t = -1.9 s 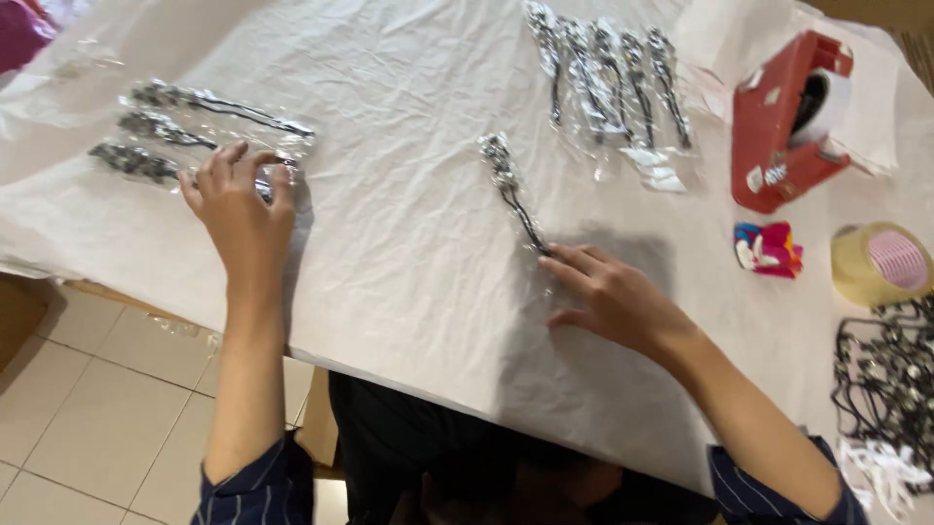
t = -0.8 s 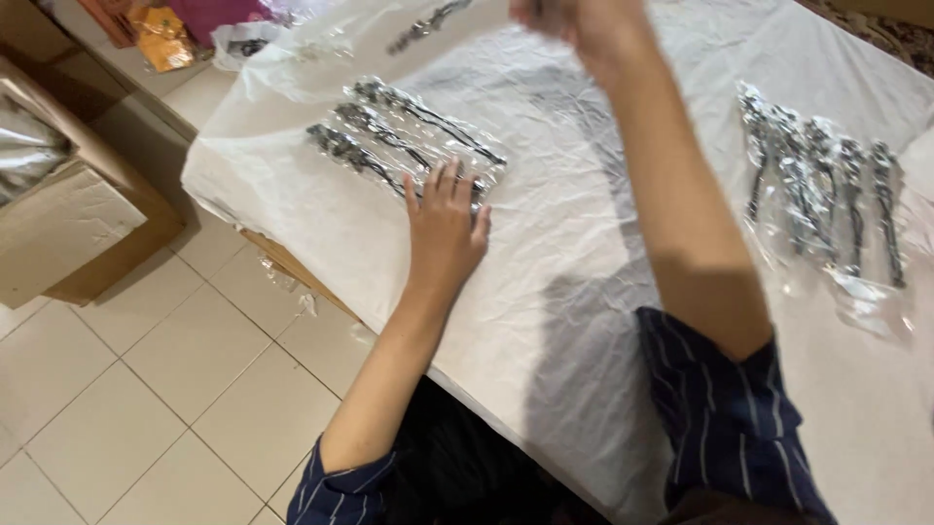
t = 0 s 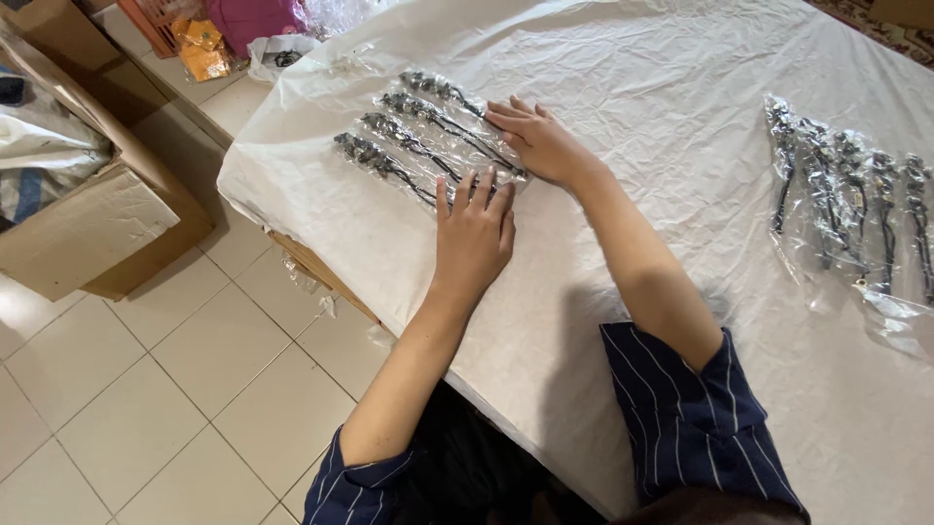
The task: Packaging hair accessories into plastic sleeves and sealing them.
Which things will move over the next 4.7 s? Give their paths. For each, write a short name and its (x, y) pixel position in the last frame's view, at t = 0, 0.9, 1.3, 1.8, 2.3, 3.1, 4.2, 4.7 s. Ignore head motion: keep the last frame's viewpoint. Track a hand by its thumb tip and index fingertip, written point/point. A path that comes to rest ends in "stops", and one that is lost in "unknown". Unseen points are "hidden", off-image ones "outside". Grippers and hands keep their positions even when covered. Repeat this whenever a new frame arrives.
black beaded hair tie in clear sleeve: (817, 187) (817, 187) (817, 187) (828, 182) (900, 243) (832, 414) (836, 451) (830, 438)
left hand: (509, 214)/(510, 184) (538, 217)/(517, 172) (594, 229)/(596, 199) (804, 240)/(834, 218) outside (785, 335)/(784, 330) outside outside
right hand: (504, 133)/(481, 111) (637, 286)/(632, 233) (841, 455)/(846, 403) (847, 452)/(852, 405) (852, 453)/(861, 417) (821, 481)/(859, 444) (822, 478)/(833, 447) (825, 482)/(820, 445)

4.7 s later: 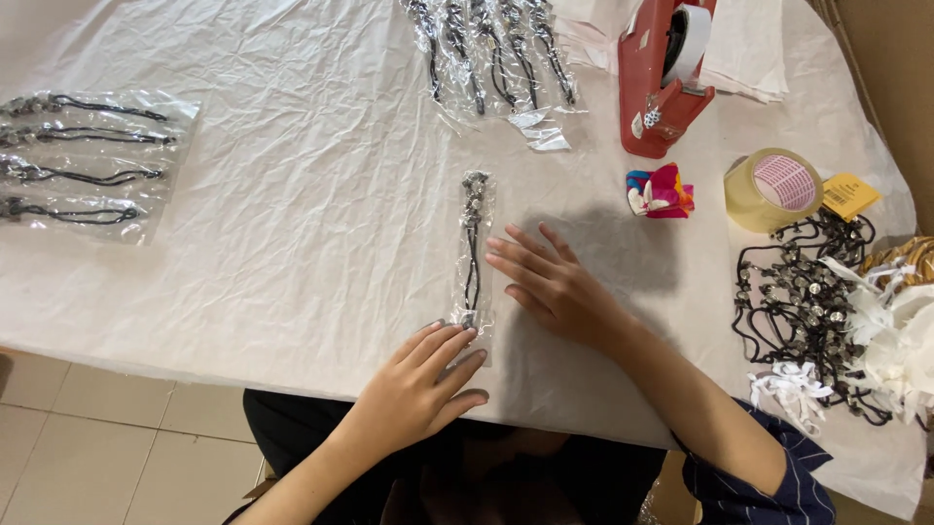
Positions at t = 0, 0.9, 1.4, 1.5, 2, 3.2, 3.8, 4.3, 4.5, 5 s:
black beaded hair tie in clear sleeve: (473, 251) (504, 261) (505, 260) (506, 260) (506, 272) (499, 269) (500, 266) (501, 260) stops
left hand: (491, 400)/(482, 358) (502, 412)/(509, 365) (504, 412)/(517, 357) (505, 413)/(517, 355) (504, 412)/(511, 359) (500, 408)/(505, 359) (500, 405)/(506, 353) stops
right hand: (510, 285)/(489, 260) (506, 317)/(487, 269) (504, 326)/(482, 269) (512, 324)/(487, 266) (718, 57)/(715, 93) (707, 88)/(698, 100) (739, 94)/(690, 106) (735, 70)/(687, 102) (703, 78)/(695, 87) (694, 85)/(689, 89)

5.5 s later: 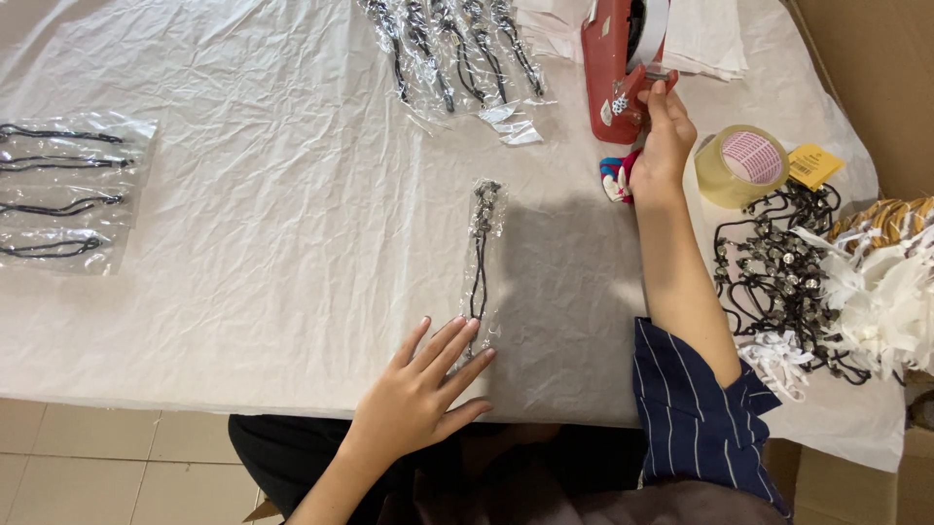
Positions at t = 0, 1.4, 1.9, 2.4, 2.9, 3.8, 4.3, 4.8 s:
strip of clear tape: hidden hidden hidden (617, 116) (541, 99) (480, 295) (480, 298) (477, 325)
right hand: (659, 83)/(645, 94) (686, 74)/(648, 87) (661, 87)/(639, 103) (636, 106)/(612, 117) (575, 81)/(559, 92) (495, 312)/(495, 303) (489, 290)/(499, 299) (482, 315)/(505, 317)

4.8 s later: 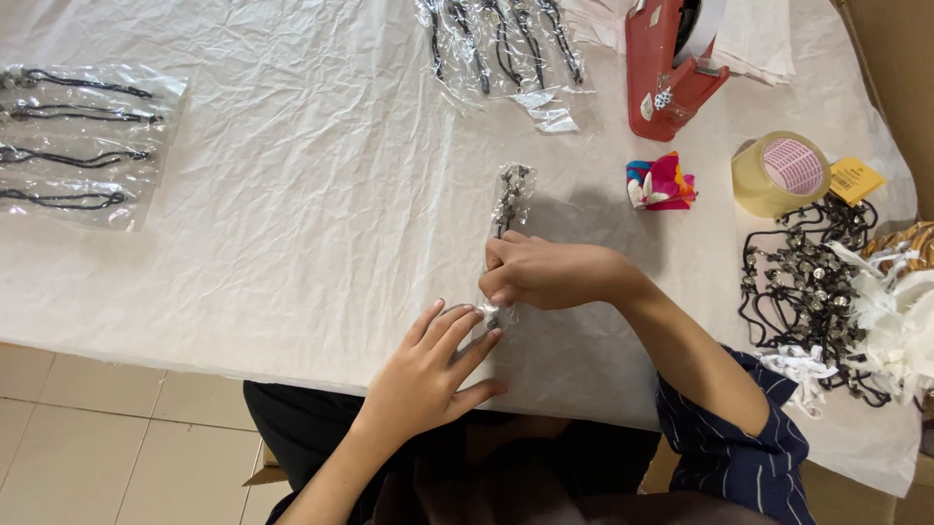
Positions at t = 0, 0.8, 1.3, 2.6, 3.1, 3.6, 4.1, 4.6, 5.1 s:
black beaded hair tie in clear sleeve: (502, 244) (506, 242) (505, 244) (492, 250) (472, 294) (363, 276) (336, 214) (260, 79) (172, 29)
left hand: (506, 383)/(497, 335) (508, 387)/(501, 332) (509, 387)/(504, 334) (511, 391)/(503, 310) (498, 436)/(490, 367) (419, 389)/(381, 312) (55, 173)/outside (65, 179)/(20, 161) (65, 188)/(28, 165)
right hand: (495, 298)/(518, 302) (491, 303)/(507, 311) (507, 296)/(504, 303) (500, 239)/(483, 200) (504, 250)/(501, 237) (444, 415)/(414, 347) (384, 268)/(364, 223) (285, 92)/(281, 91) (192, 28)/outside

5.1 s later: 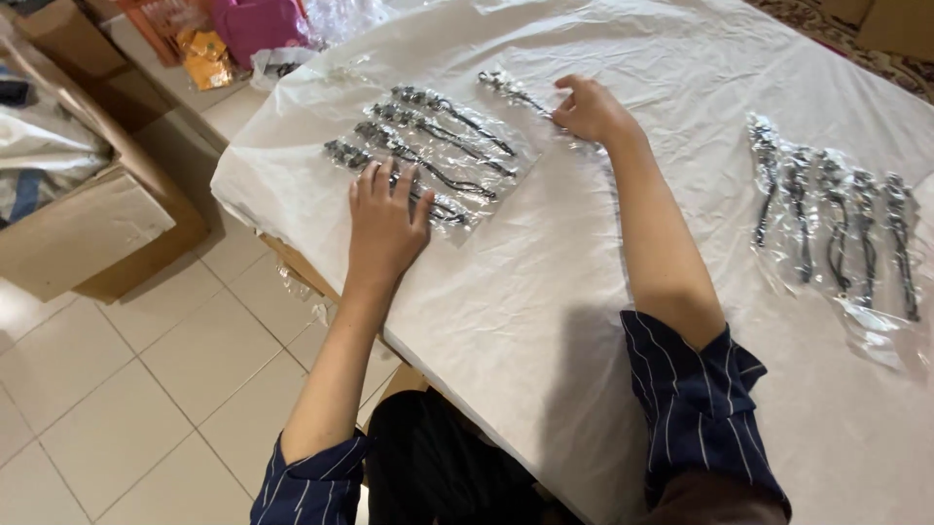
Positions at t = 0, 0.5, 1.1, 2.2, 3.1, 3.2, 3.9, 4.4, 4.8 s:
black beaded hair tie in clear sleeve: (531, 104) (467, 91) (494, 101) stops
black beaded hair tie in clear sleeve: (765, 178) (765, 178) (765, 178) (765, 178) (776, 248) (777, 249) (767, 264) (773, 312) (771, 335)
left hand: (431, 195)/(413, 166) (435, 199)/(412, 167) (446, 197)/(413, 162) (755, 275)/(780, 234) (764, 363)/(777, 352) (768, 361)/(776, 354) (758, 367)/(761, 357) (788, 443)/(779, 427) (818, 428)/(806, 403)
right hand: (557, 114)/(557, 85) (480, 104)/(472, 95) (522, 95)/(516, 50) (858, 459)/(856, 421) outside outside outside outside outside

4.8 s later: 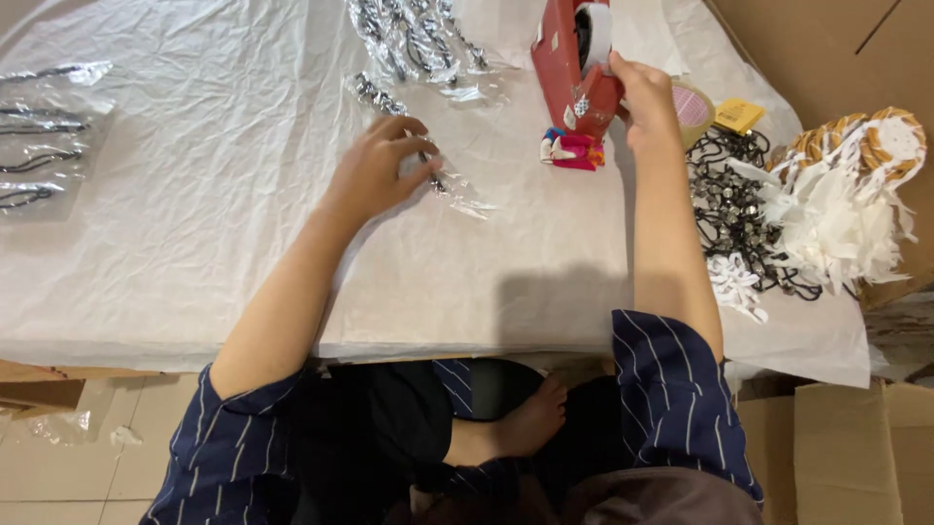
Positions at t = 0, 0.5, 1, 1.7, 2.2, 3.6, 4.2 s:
red tape dispenser: (575, 61) (571, 71) (567, 82) stops
left hand: (441, 161)/(435, 154) (448, 177)/(449, 172) (447, 176)/(448, 172) (445, 180)/(446, 173) (455, 177)/(449, 173) (463, 191)/(462, 175) (457, 194)/(459, 173)
right hand: (611, 54)/(602, 65) (622, 52)/(612, 58) (618, 49)/(610, 66) (619, 48)/(614, 55) (618, 59)/(611, 70) (628, 87)/(600, 94) (624, 75)/(638, 79)

